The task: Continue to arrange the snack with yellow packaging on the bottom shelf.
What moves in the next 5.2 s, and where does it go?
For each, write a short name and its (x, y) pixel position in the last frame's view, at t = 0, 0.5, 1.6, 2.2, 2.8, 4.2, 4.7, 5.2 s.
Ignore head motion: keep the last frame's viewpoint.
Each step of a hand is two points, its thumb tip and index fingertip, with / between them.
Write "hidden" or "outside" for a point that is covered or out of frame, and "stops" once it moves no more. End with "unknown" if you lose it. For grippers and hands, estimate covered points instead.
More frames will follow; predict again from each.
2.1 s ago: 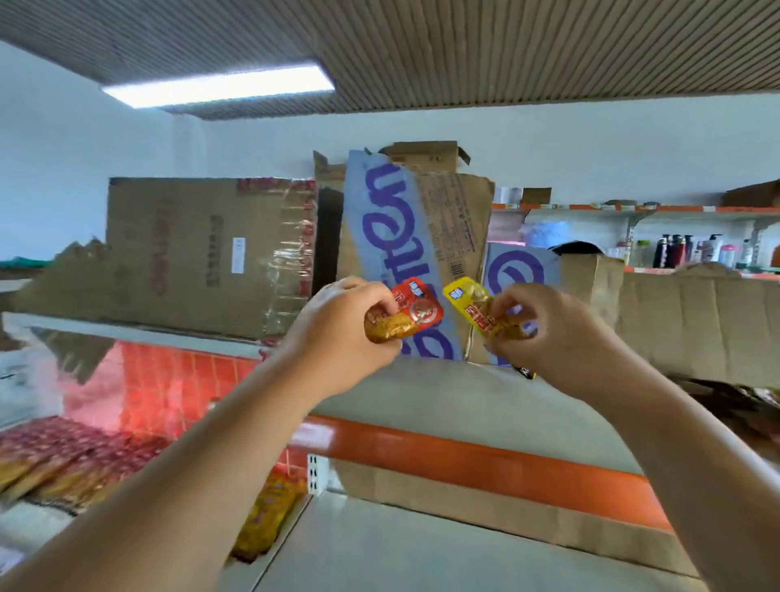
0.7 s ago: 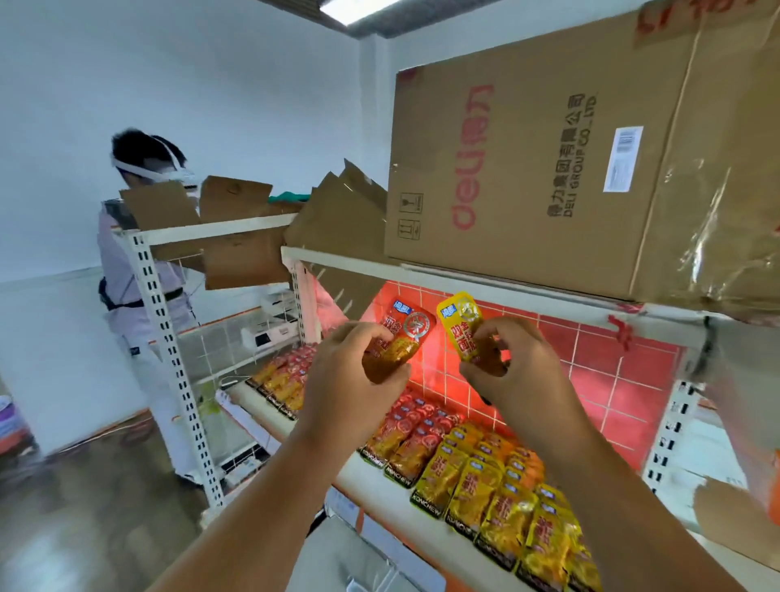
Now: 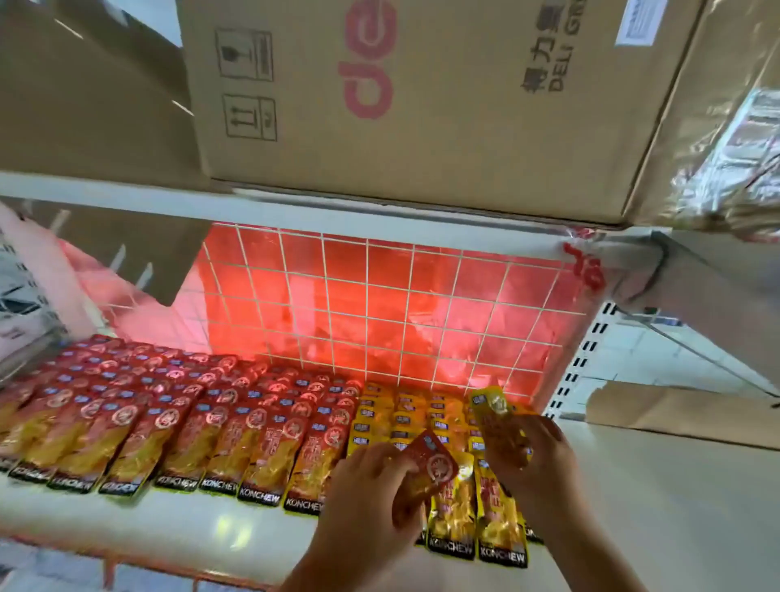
yellow snack packet: (498, 425) (541, 506) (540, 497) stops
red snack packet: (422, 474) (441, 521) (404, 486) (224, 448) (201, 441) (181, 455) stops
left hand: (422, 518)/(416, 475) (438, 562)/(429, 520) (414, 532)/(400, 493) (221, 483)/(212, 452) (211, 469)/(197, 440) (144, 470)/(162, 441) (146, 492)/(167, 448) (145, 483)/(159, 445)
right hand: (483, 456)/(496, 431) (526, 525)/(543, 506) (477, 468)/(493, 447) (258, 450)/(279, 429) (240, 439)/(262, 425) (136, 509)/(160, 447) (170, 499)/(162, 458) (155, 491)/(165, 447)

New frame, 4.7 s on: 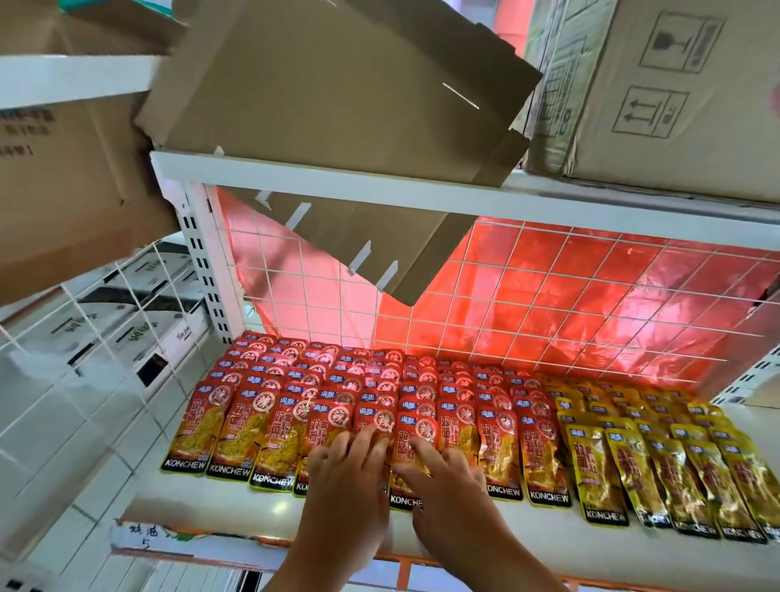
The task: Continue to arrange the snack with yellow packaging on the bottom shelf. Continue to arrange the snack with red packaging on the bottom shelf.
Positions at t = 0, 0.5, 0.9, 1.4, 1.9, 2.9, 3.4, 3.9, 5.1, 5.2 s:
left hand: (377, 494)/(383, 449) (385, 485)/(387, 446) (390, 482)/(387, 446) (527, 487)/(504, 423) unknown
right hand: (423, 500)/(395, 459) (409, 493)/(398, 448) (416, 486)/(417, 451) (546, 483)/(540, 425) unknown

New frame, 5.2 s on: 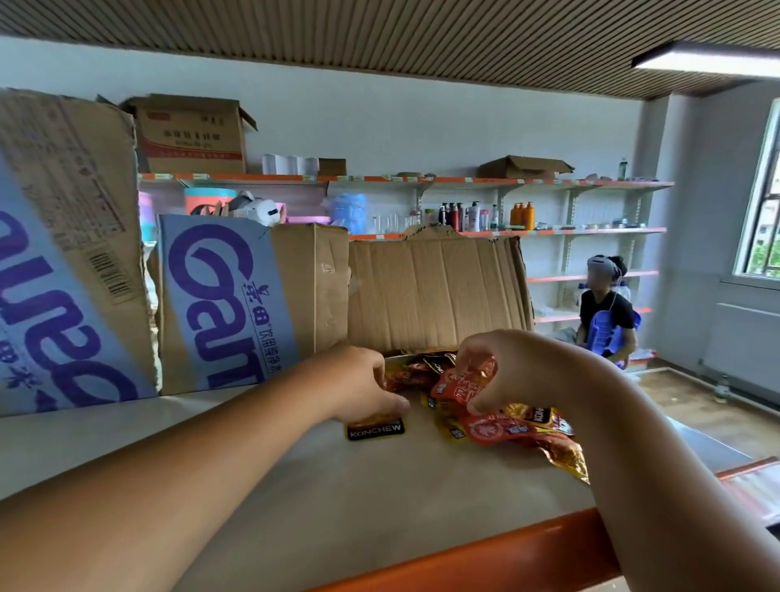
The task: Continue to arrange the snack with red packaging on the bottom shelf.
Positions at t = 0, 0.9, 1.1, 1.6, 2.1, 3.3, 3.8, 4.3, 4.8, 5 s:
red snack packet: (378, 415) (355, 387) (361, 330) outside hidden hidden outside outside outside outside
red snack packet: (464, 382) (436, 337) (420, 317) hidden hidden outside outside outside outside outside
left hand: (410, 407)/(382, 392) (371, 390)/(362, 363) (366, 350)/(358, 320) outside unknown
right hand: (466, 410)/(451, 368) (429, 355)/(447, 333) (421, 335)/(447, 315) (41, 442)/(96, 407) unknown

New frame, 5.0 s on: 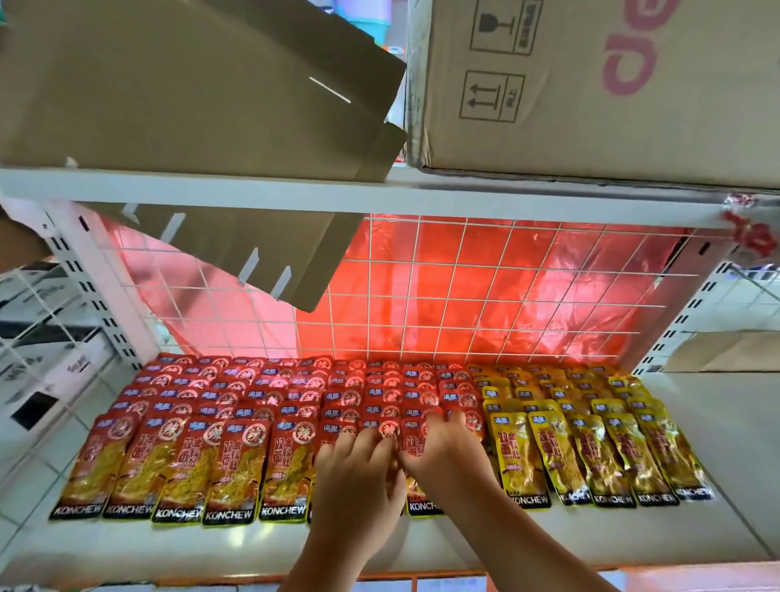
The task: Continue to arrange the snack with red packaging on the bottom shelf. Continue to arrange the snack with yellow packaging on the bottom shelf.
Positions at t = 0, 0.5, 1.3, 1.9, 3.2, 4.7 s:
red snack packet: (420, 461) (423, 464) (487, 516) hidden hidden hidden
left hand: (395, 472)/(391, 461) (397, 473)/(389, 451) (555, 372)/(539, 320) outside outside outside
right hand: (393, 446)/(422, 420) (402, 443)/(431, 418) (576, 348)/(581, 309) unknown

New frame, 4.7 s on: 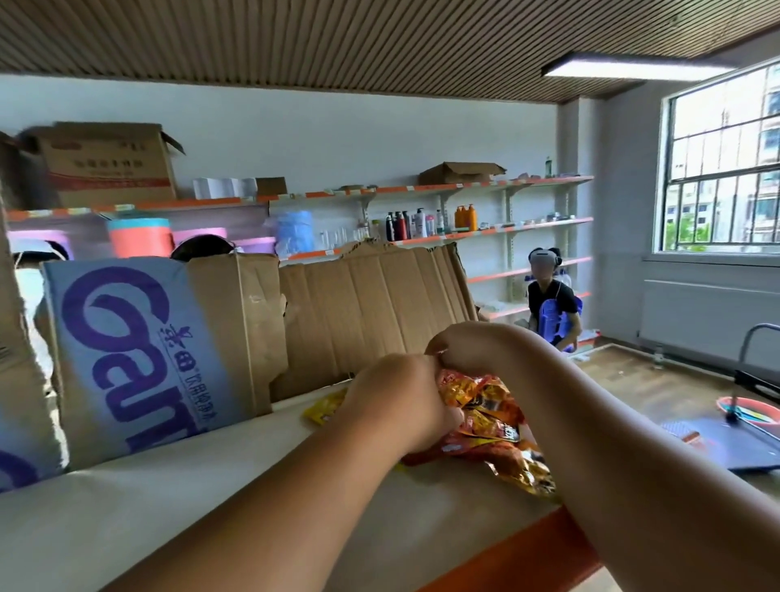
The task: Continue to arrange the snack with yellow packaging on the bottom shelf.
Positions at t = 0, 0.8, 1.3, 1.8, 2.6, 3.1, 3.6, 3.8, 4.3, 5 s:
red snack packet: hidden (415, 409) (388, 435) (273, 435) hidden hidden hidden hidden hidden hidden
red snack packet: hidden (431, 367) (437, 360) (377, 336) hidden hidden hidden hidden hidden hidden
left hand: (467, 410)/(439, 378) (442, 416)/(408, 396) (407, 453)/(385, 418) (296, 457)/(290, 413) unknown
right hand: (446, 354)/(425, 358) (429, 381)/(444, 355) (433, 379)/(440, 346) (373, 380)/(375, 346) unknown

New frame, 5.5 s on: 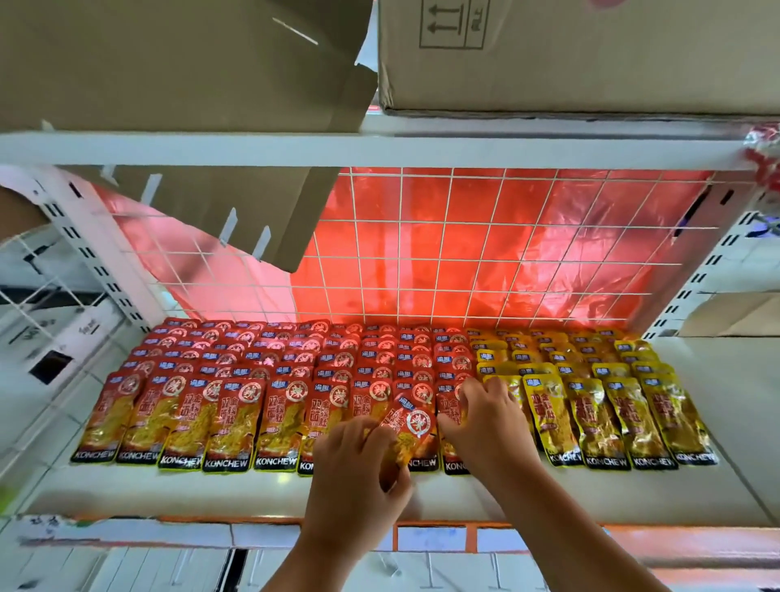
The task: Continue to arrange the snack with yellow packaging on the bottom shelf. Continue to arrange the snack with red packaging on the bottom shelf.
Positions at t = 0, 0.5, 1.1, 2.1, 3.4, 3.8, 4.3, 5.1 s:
red snack packet: (405, 432) (322, 414) (63, 428) (37, 445) hidden hidden hidden hidden
left hand: (403, 473)/(393, 443) (337, 447)/(323, 425) (105, 458)/(84, 442) (169, 392)/(164, 374) unknown
right hand: (437, 411)/(460, 398) (376, 403)/(388, 393) (212, 421)/(225, 414) (263, 393)/(278, 386) unknown

